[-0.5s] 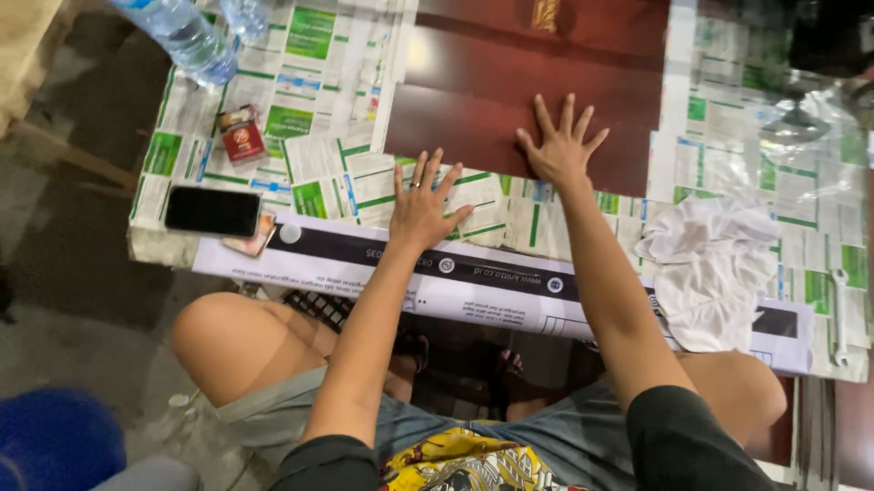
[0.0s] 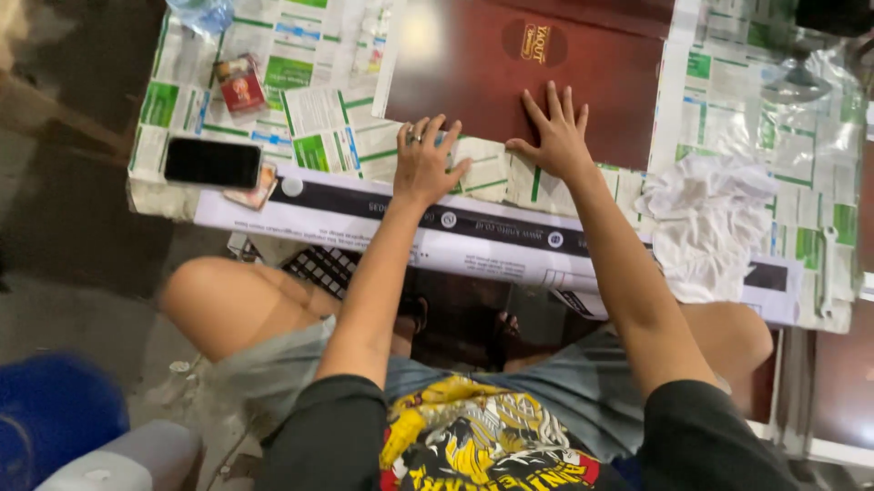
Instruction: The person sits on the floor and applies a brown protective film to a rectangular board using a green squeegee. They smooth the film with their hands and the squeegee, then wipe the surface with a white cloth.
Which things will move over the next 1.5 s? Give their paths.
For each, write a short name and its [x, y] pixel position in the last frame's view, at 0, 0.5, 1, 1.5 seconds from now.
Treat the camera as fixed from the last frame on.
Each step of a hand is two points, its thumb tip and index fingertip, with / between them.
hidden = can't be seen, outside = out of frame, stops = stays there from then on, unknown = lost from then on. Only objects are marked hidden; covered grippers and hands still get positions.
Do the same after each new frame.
glossy red-brown sheet with gold logo: [533, 49] [538, 66] [522, 87] [547, 33]
left hand: [469, 163]/[461, 126] [486, 216]/[489, 201] [470, 151]/[485, 159] [481, 203]/[462, 171]
right hand: [506, 146]/[527, 91] [521, 148]/[525, 135] [534, 195]/[519, 164] [555, 143]/[535, 113]

